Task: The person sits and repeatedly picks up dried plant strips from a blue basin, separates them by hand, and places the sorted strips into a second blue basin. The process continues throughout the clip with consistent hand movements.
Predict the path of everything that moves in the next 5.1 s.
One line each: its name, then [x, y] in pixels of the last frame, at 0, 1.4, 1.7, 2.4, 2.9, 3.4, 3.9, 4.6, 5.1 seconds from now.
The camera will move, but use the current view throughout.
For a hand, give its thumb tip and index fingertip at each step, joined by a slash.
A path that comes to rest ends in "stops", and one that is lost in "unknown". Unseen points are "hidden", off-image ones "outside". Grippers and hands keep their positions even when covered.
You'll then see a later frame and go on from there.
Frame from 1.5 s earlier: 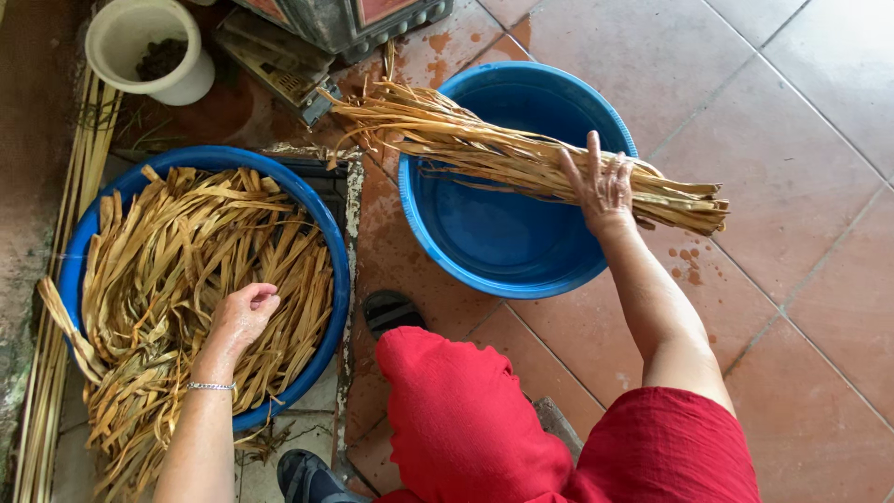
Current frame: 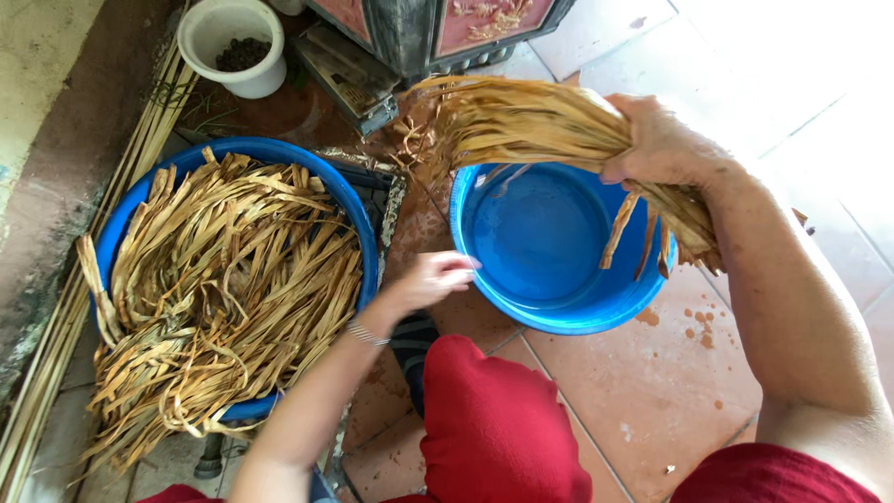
long bundle of dried plant strips: [573, 133] [566, 225] [562, 232] [587, 209] [571, 203] stops
blue plastic basin with water: [562, 224] [567, 225] [567, 223] [576, 202] stops
small handful of dried plant strips: hidden hidden hidden hidden hidden [316, 235] [313, 245] [345, 202] [394, 192]
left hand: [469, 274]/[478, 267] [475, 231]/[461, 201] [477, 262]/[452, 205] [311, 264]/[310, 253] [307, 288]/[302, 274] [312, 271]/[315, 277] [318, 256]/[321, 244] [344, 217]/[359, 232] [344, 274]/[346, 296]
right hand: [608, 176]/[592, 125] [635, 259]/[622, 227] [603, 300]/[626, 236] [625, 272]/[638, 242] [483, 249]/[482, 236] [351, 231]/[346, 243] [313, 231]/[302, 230] [348, 150]/[337, 164] [457, 79]/[436, 93]

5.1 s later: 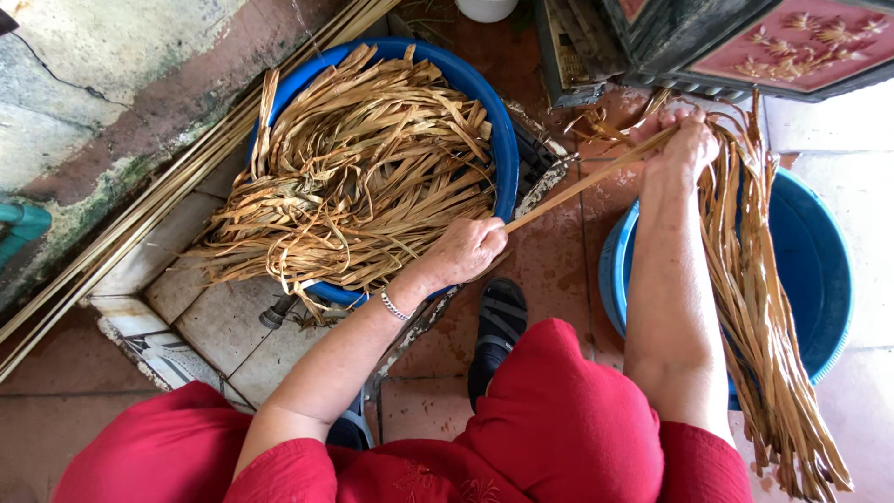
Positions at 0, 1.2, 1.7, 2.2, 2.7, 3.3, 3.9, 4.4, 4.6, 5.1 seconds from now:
small handful of dried plant strips: [587, 182] [564, 198] [514, 189] [532, 182] [578, 186] [612, 150] [503, 178] [557, 182] [580, 193] [600, 185]
left hand: [502, 232]/[489, 251] [436, 224]/[436, 226] [476, 213]/[485, 207] [509, 203]/[508, 219] [457, 242]/[456, 258] [444, 274]/[439, 266] [475, 185]/[481, 182] [537, 199]/[531, 222] [526, 233]/[519, 247] [451, 253]/[446, 266]
right hand: [711, 105]/[682, 108] [570, 153]/[589, 127] [494, 180]/[496, 178] [553, 150]/[536, 156] [664, 130]/[640, 137] [715, 119]/[695, 108] [495, 168]/[490, 157] [576, 153]/[563, 158] [632, 146]/[619, 147] [711, 132]/[696, 134]

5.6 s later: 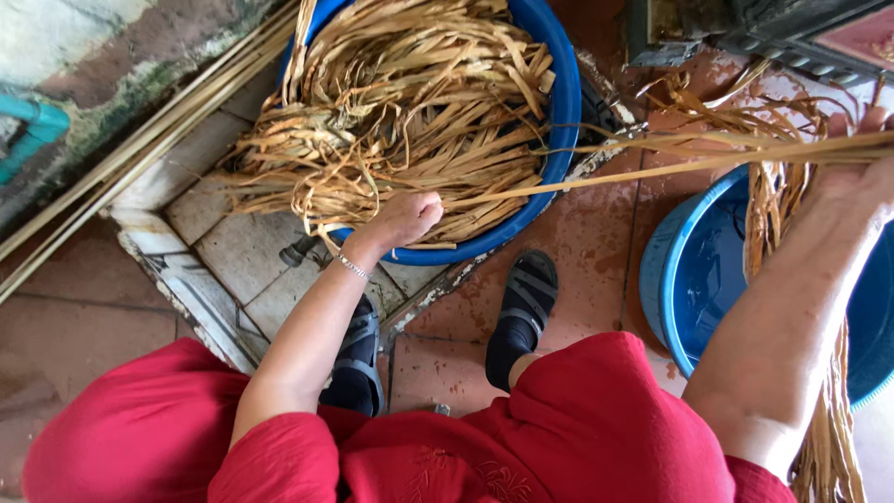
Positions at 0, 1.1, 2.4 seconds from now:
small handful of dried plant strips: [698, 156] [579, 143] [700, 155]
left hand: [439, 209]/[427, 219] [554, 146]/[563, 154] [484, 222]/[480, 237]
right hand: outside [578, 129]/[560, 132] [858, 105]/[853, 106]

